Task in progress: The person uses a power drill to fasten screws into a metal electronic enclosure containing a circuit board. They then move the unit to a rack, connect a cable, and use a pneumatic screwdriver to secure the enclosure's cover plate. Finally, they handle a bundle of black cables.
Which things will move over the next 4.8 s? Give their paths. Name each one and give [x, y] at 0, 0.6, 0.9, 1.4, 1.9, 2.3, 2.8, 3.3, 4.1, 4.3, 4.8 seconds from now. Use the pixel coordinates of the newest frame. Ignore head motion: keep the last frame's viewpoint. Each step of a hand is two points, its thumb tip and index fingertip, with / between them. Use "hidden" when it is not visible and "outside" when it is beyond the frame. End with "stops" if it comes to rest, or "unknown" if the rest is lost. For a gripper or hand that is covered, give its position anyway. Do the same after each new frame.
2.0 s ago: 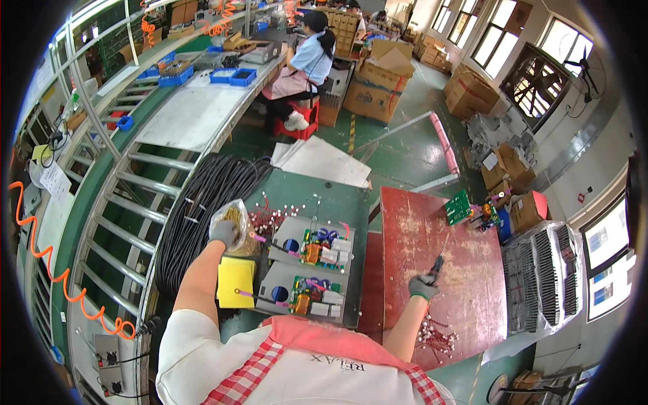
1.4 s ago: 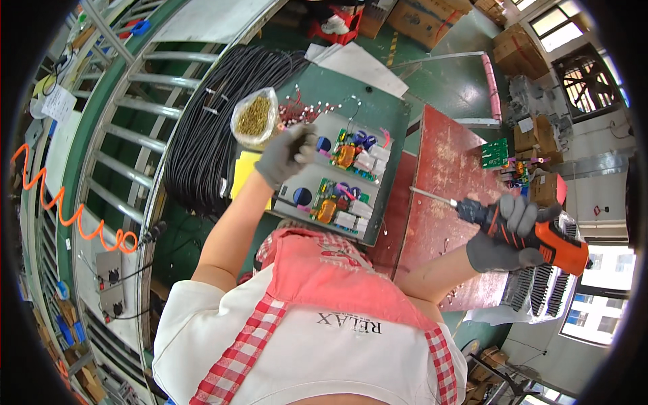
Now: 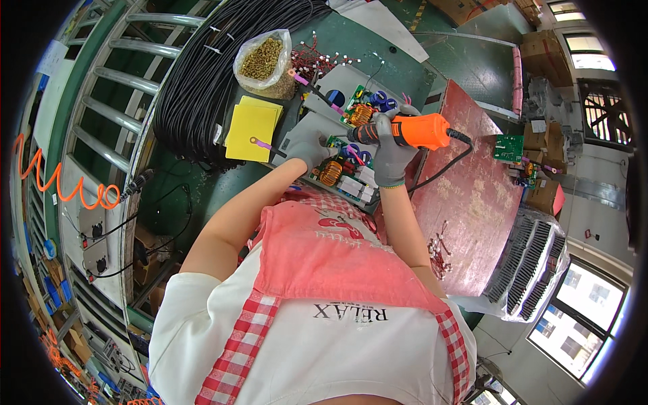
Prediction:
orange and black electric screwdriver: [405, 132] [367, 121] [415, 134] [427, 258] [443, 288] [448, 294] [443, 280] [444, 272] [443, 261] [441, 258] [429, 239]
left hand: [335, 151]/[322, 141] [334, 151]/[322, 142] [328, 138]/[323, 135] [334, 164]/[343, 168] [347, 185]/[359, 188] [352, 199]/[363, 202] [350, 199]/[361, 200] [343, 193]/[352, 193] [344, 186]/[359, 187] [348, 194]/[355, 204] [347, 186]/[347, 193]
right hand: [379, 119]/[402, 110] [332, 126]/[341, 110] [383, 120]/[406, 107] [411, 245]/[453, 236] [430, 277]/[461, 267] [435, 286]/[461, 277] [433, 269]/[456, 259] [430, 260]/[451, 249] [435, 249]/[457, 241] [429, 245]/[449, 235] [417, 225]/[436, 216]

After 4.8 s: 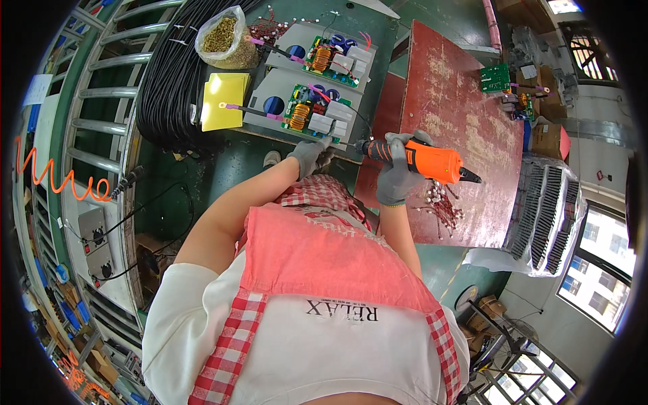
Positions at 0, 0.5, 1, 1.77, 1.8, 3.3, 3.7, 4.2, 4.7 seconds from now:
orange and black electric screwdriver: [417, 158] [386, 145] [381, 124] [393, 155] [393, 154] [412, 169] [382, 147] [359, 139] [356, 138]
left hand: [328, 137]/[331, 145] [329, 137]/[332, 142] [326, 151]/[331, 148] [326, 139]/[326, 141] [326, 139]/[326, 142] [296, 135]/[307, 144] [286, 125]/[293, 134] [280, 130]/[291, 131] [277, 130]/[286, 129]
right hand: [398, 144]/[418, 131] [351, 141]/[365, 123] [349, 131]/[358, 115] [360, 142]/[382, 123] [359, 141]/[380, 122] [379, 170]/[413, 138] [352, 147]/[387, 114] [331, 130]/[361, 102] [332, 133]/[364, 102]

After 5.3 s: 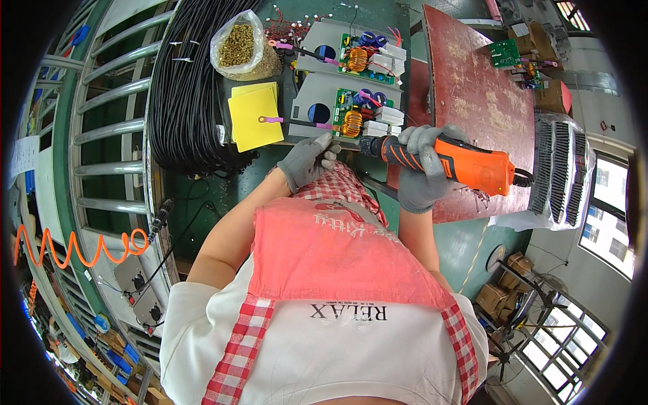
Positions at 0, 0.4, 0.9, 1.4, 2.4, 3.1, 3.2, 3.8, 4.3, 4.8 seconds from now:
orange and black electric screwdriver: [448, 160] [447, 162] [416, 135] [407, 132] [383, 114] [484, 153] [491, 149] [500, 130] [468, 113] [452, 103]
left hand: [326, 135]/[333, 139] [329, 136]/[333, 147] [321, 139]/[327, 148] [318, 133]/[323, 137] [323, 146]/[329, 148] [348, 121]/[357, 125] [352, 114]/[361, 123] [370, 102]/[374, 120] [345, 101]/[352, 101] [349, 91]/[358, 103]
right hand: [422, 154]/[452, 124] [422, 155]/[447, 127] [381, 125]/[403, 107] [371, 126]/[391, 105] [343, 122]/[349, 103] [462, 153]/[494, 124] [469, 150]/[500, 122] [477, 122]/[503, 100] [443, 98]/[462, 88] [417, 94]/[430, 82]

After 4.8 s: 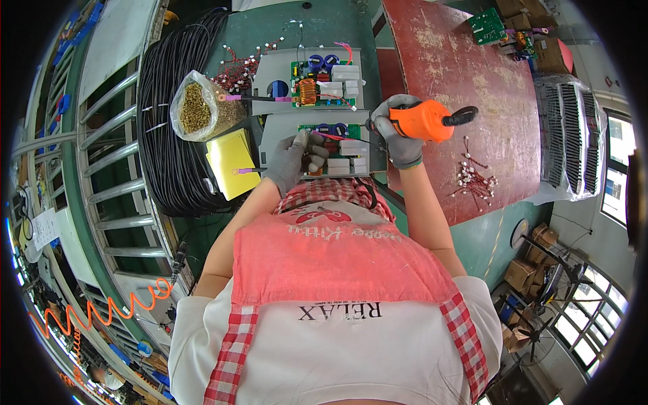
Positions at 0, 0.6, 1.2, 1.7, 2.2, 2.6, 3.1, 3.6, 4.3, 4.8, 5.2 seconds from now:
orange and black electric screwdriver: [415, 120] [439, 130] [413, 96] [394, 54] [337, 14] [337, 15] [309, 45] [295, 6] [457, 121] [461, 153] [458, 160]
left hand: [305, 132]/[318, 138] [291, 122]/[306, 120] [281, 109]/[295, 111] [281, 100]/[299, 98] [304, 75]/[290, 74] [307, 77]/[293, 76] [307, 73]/[294, 73] [305, 73]/[293, 71] [305, 96]/[319, 87] [312, 104]/[328, 96] [316, 108]/[333, 101]
right hand: [374, 119]/[385, 102] [408, 137]/[438, 86] [382, 114]/[405, 56] [368, 61]/[376, 11] [303, 25]/[313, 2] [305, 26]/[313, 3] [286, 61]/[275, 47] [275, 27]/[275, 9] [433, 120]/[471, 75] [429, 147]/[471, 108] [437, 150]/[475, 116]

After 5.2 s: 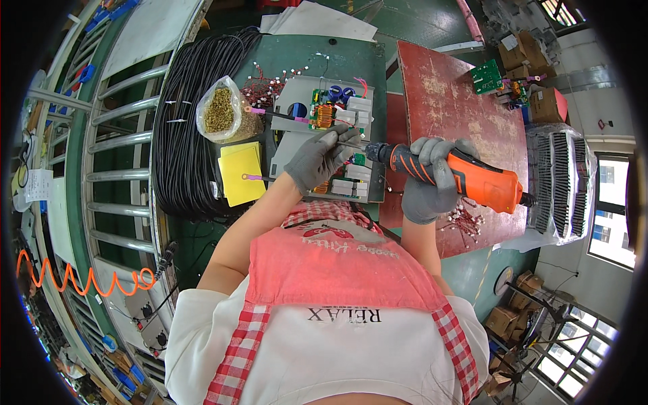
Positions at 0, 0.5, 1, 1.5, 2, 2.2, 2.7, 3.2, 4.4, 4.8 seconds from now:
orange and black electric screwdriver: [452, 172] [441, 147] [428, 131] [404, 100] [409, 97] [442, 118] [417, 123] [412, 115] [351, 96] [316, 87]
left hand: [332, 131]/[347, 128] [330, 155]/[340, 155] [313, 151]/[320, 146] [311, 154]/[318, 145] [308, 141]/[315, 146] [306, 137]/[315, 143] [300, 136]/[310, 143] [298, 138]/[310, 145] [293, 155]/[298, 153] [300, 153]/[302, 153]
right hand: [435, 164]/[466, 138] [417, 134]/[436, 122] [404, 120]/[421, 108] [378, 115]/[380, 95] [384, 108]/[390, 89] [413, 121]/[429, 85] [400, 136]/[413, 91] [401, 128]/[410, 84] [325, 101]/[332, 80] [296, 108]/[295, 91]

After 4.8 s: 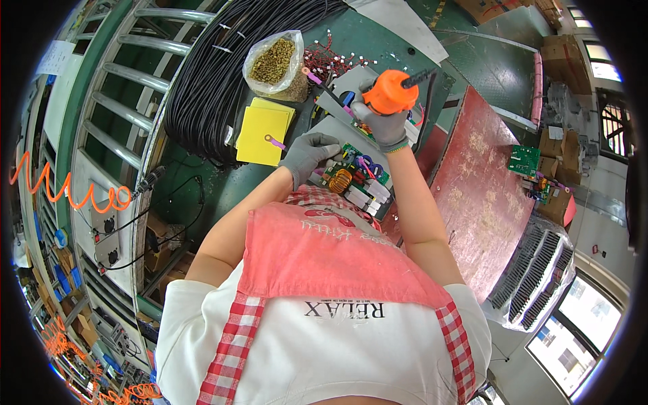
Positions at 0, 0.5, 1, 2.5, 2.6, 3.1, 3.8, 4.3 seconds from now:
orange and black electric screwdriver: [388, 95] [401, 93] [416, 115] [488, 152] [487, 149] [479, 111] [469, 200] [461, 203]
left hand: [335, 145]/[336, 145] [329, 141]/[337, 141] [313, 135]/[320, 142] [314, 113]/[309, 115] [316, 109]/[303, 112] [319, 107]/[297, 105] [250, 154]/[248, 150] [292, 153]/[296, 157]
right hand: [357, 104]/[366, 87] [370, 98]/[379, 80] [386, 104]/[402, 86] [467, 133]/[482, 129] [462, 130]/[477, 124] [452, 107]/[462, 98] [474, 200]/[473, 194] [284, 148]/[293, 149]

